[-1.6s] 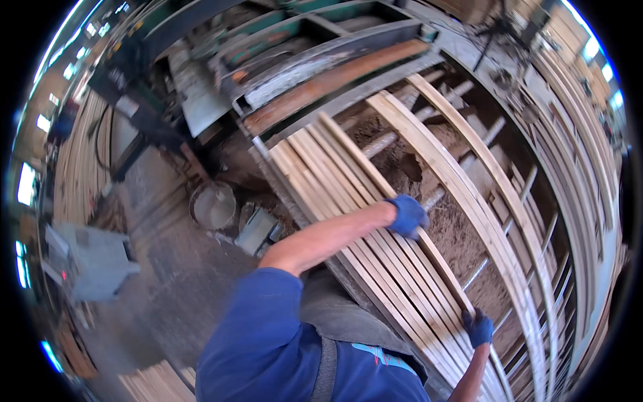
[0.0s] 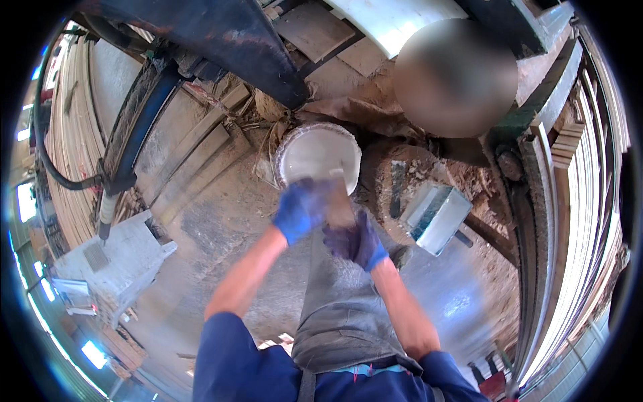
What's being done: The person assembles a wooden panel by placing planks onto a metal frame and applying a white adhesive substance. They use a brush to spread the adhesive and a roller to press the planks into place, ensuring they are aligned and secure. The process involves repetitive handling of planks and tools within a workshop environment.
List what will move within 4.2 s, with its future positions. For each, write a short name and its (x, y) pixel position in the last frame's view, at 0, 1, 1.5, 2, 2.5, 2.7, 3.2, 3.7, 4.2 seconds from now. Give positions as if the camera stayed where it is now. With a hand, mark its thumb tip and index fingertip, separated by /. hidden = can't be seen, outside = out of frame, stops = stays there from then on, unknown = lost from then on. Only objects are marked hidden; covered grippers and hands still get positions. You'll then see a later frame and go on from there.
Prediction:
brown bucket of white glue: (318, 161) (323, 190) (309, 277) (319, 319) (319, 321) (323, 326) (330, 327) (331, 326) (342, 322)
flat wooden stirring stick: (341, 209) (352, 242) (359, 311) (369, 344) (365, 352) (375, 355) (375, 361) (377, 350) (391, 338)
left hand: (329, 201)/(330, 188) (291, 187)/(283, 180) (259, 269)/(243, 252) (271, 313)/(254, 299) (275, 321)/(252, 306) (275, 326)/(252, 312) (289, 324)/(270, 314) (293, 323)/(273, 312) (304, 321)/(276, 305)
right hand: (363, 214)/(339, 219) (341, 242)/(344, 228) (361, 319)/(352, 296) (369, 345)/(361, 329) (363, 351)/(358, 339) (370, 353)/(365, 341) (375, 354)/(366, 339) (379, 347)/(370, 331) (388, 337)/(388, 331)

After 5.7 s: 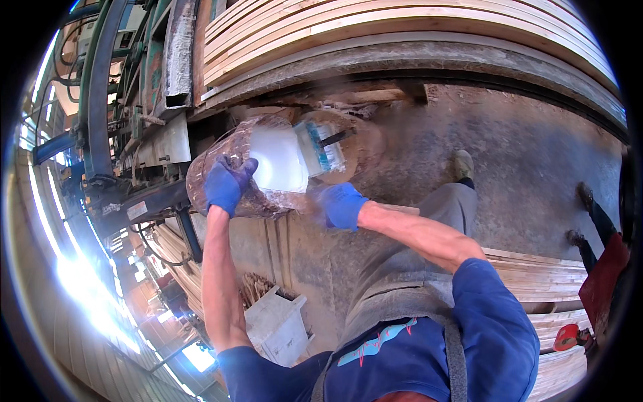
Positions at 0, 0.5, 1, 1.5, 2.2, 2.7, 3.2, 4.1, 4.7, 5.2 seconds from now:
brown bucket of white glue: (246, 168) (250, 164) (259, 158) (254, 165) (251, 167) (248, 175) (249, 174) (250, 172) (240, 177) (249, 172)
flat wooden stirring stick: (337, 207) (352, 184) (353, 182) (386, 182) (343, 186) (400, 193) (353, 196) (342, 192) (393, 207) (382, 170)
left hand: (252, 165)/(232, 162) (282, 146)/(254, 148) (295, 143)/(265, 145) (296, 143)/(266, 144) (286, 151)/(257, 153) (283, 154)/(253, 156) (284, 159)/(258, 162) (284, 157)/(256, 160) (286, 162)/(258, 164) (287, 165)/(262, 166)
right hand: (317, 210)/(317, 200) (340, 192)/(343, 179) (339, 191)/(332, 183) (401, 192)/(401, 188) (328, 186)/(328, 181) (427, 209)/(431, 204) (346, 200)/(347, 196) (330, 196)/(332, 193) (403, 211)/(410, 205) (367, 174)/(374, 171)

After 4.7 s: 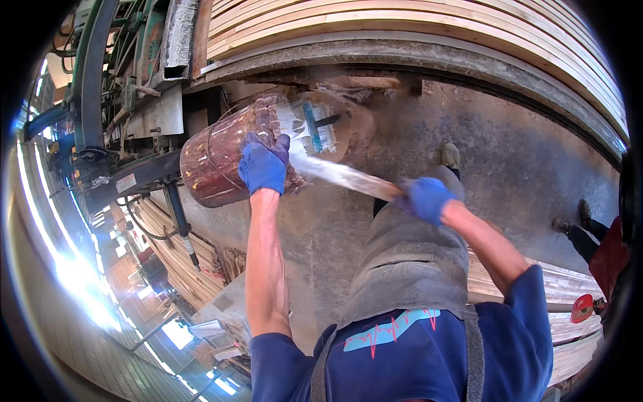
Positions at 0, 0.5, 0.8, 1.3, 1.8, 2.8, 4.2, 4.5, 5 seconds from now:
flat wooden stirring stick: (387, 191) (379, 155) (413, 154) (352, 160) (399, 169) (341, 165) (410, 124) (358, 136) (406, 129)
left hand: (286, 138)/(258, 137) (287, 141)/(261, 140) (286, 142)/(260, 141) (289, 139)/(262, 136) (285, 145)/(262, 144) (284, 143)/(259, 139) (281, 150)/(256, 146) stops
right hand: (396, 196)/(402, 191) (364, 157)/(370, 155) (428, 161)/(439, 161) (336, 155)/(342, 156) (404, 173)/(411, 171) (325, 164)/(331, 162) (419, 127)/(437, 131) (336, 142)/(359, 141) (410, 133)/(424, 133)

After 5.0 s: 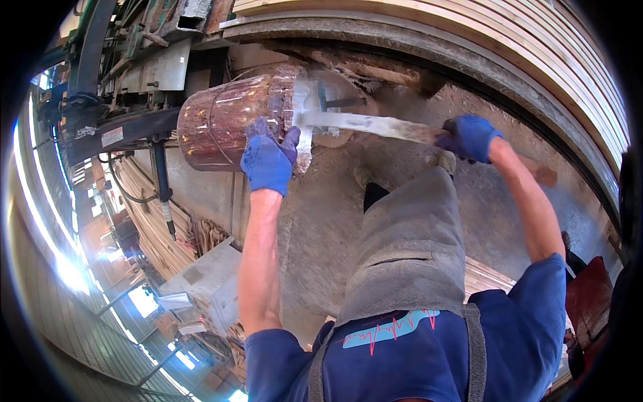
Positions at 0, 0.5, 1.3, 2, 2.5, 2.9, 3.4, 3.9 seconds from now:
flat wooden stirring stick: (427, 135) (376, 148) (388, 145) (391, 150) (348, 150) (407, 172) (408, 172) (391, 169)
right hand: (432, 140)/(443, 143) (371, 147)/(376, 146) (387, 146)/(396, 148) (392, 151)/(404, 155) (349, 146)/(355, 147) (430, 184)/(434, 183) (428, 184)/(434, 183) (409, 187)/(416, 182)

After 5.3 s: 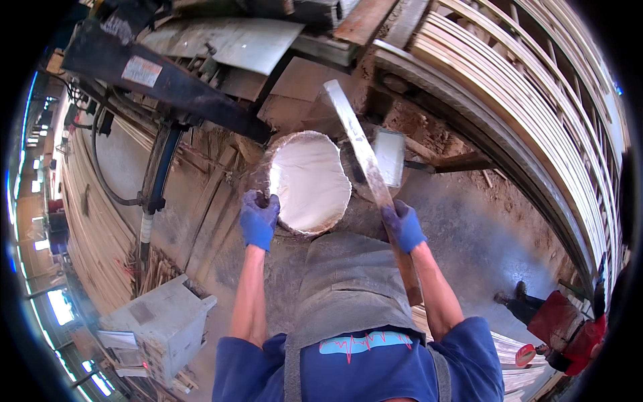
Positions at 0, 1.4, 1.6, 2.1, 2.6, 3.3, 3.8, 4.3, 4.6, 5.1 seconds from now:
flat wooden stirring stick: (377, 186) (257, 168) stops
glue roller with box-shaped hopper: (386, 160) (386, 160) (384, 166) (380, 168) (524, 123) (572, 121) outside (581, 159) (579, 152) (421, 8)
left hand: (275, 198)/(264, 197) (262, 202)/(261, 200) (277, 266)/(281, 267) (372, 323)/(375, 324) (369, 257)/(376, 255) (426, 256)/(426, 258) (415, 253)/(417, 253) (438, 246)/(435, 247) (436, 249)/(434, 250) (414, 241)/(416, 241)
right hand: (385, 209)/(384, 215) (426, 183)/(430, 173) (407, 176)/(408, 172) (407, 183)/(406, 180) (538, 152)/(526, 151) (572, 138)/(569, 136) (453, 10)/(453, 21) (581, 176)/(577, 172) (577, 166)/(573, 162) (441, 22)/(446, 34)

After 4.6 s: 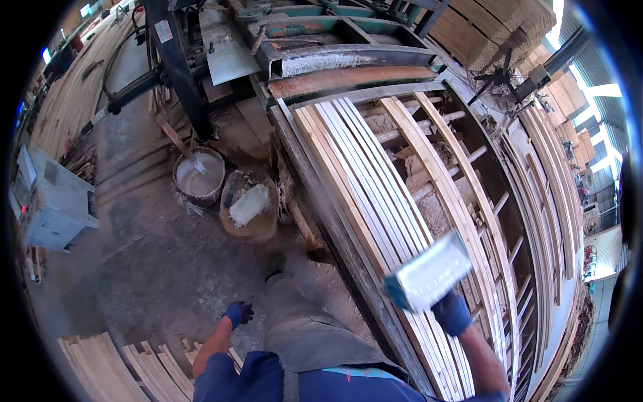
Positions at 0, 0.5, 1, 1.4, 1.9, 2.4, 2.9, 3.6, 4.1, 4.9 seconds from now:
glue roller with box-shaped hopper: (429, 272) (319, 84) (370, 149) (334, 80) (431, 220) (483, 356) (487, 400) outside outside hidden
left hand: (251, 304)/(251, 306) (235, 282)/(238, 284) (239, 294)/(242, 297) (237, 276)/(244, 277) (416, 360)/(420, 352) outside outside outside outside outside
right hand: (432, 297)/(430, 292) (324, 98)/(329, 112) (384, 181)/(386, 181) (338, 93)/(341, 99) (438, 246)/(433, 244) (477, 366)/(476, 358) outside/(481, 401) outside outside unknown

